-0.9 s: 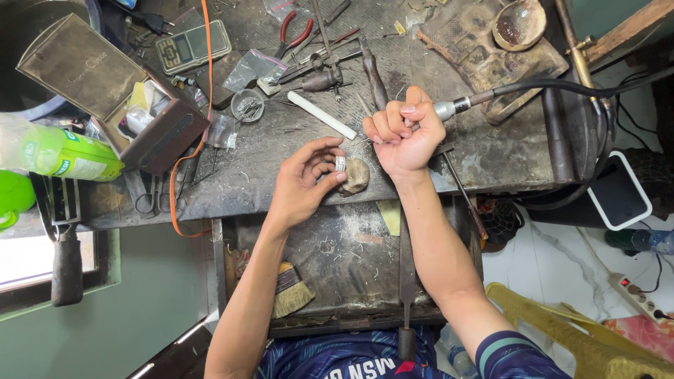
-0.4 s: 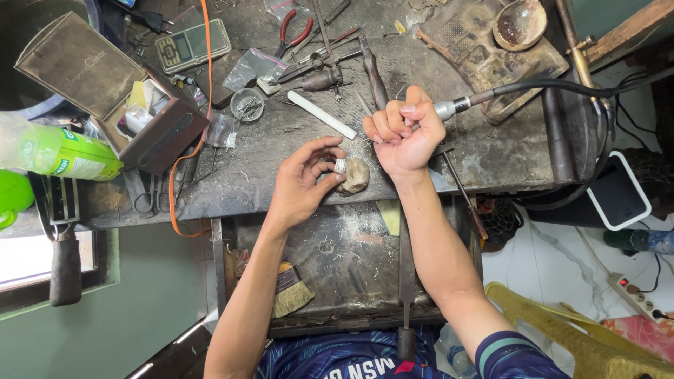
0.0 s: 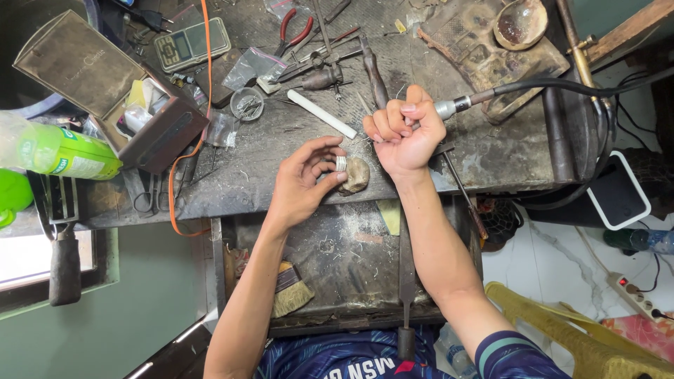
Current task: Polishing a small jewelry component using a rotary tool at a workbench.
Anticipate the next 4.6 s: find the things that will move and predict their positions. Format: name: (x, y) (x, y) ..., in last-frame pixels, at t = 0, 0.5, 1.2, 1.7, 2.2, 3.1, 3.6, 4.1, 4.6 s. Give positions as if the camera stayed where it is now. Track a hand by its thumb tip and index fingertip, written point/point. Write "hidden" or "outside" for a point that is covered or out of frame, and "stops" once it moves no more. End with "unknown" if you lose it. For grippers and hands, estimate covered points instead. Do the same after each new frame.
small silver ring: (341, 164) (341, 164) (340, 163) (342, 164) (339, 161) (342, 166) (311, 178) (303, 176) (303, 176)
silver rotary tool handpiece with flexible shaft: (427, 116) (426, 115) (427, 114) (427, 114) (427, 114) (427, 116) (425, 116) (421, 120) (441, 112)
left hand: (348, 175)/(340, 136) (350, 174)/(341, 139) (346, 172)/(336, 169) (347, 172)/(344, 168) (344, 170)/(343, 163) (347, 175)/(336, 170) (317, 188)/(318, 178) (337, 188)/(337, 187) (361, 209)/(373, 214)
right hand: (407, 109)/(416, 122) (405, 109)/(416, 122) (405, 109)/(416, 121) (404, 109)/(414, 121) (406, 108)/(415, 120) (404, 109)/(414, 122) (405, 107)/(414, 120) (402, 103)/(412, 121) (449, 63)/(444, 104)

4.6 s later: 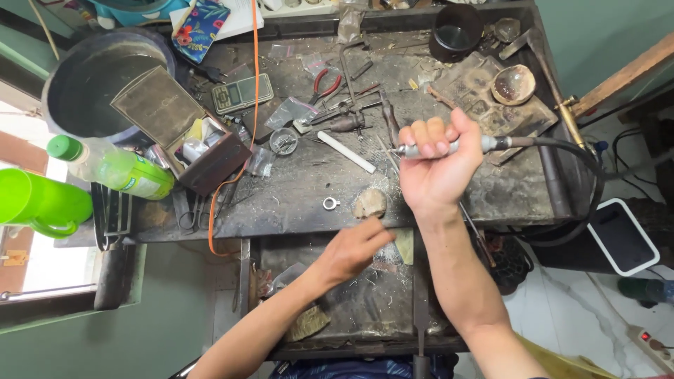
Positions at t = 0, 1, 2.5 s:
silver rotary tool handpiece with flexible shaft: (453, 147) (449, 202) (446, 121)
left hand: (381, 233)/(392, 238) (354, 279)/(333, 216) (388, 282)/(386, 284)
right hand: (458, 112)/(454, 143) (476, 175)/(439, 193) (353, 252)/(334, 223)

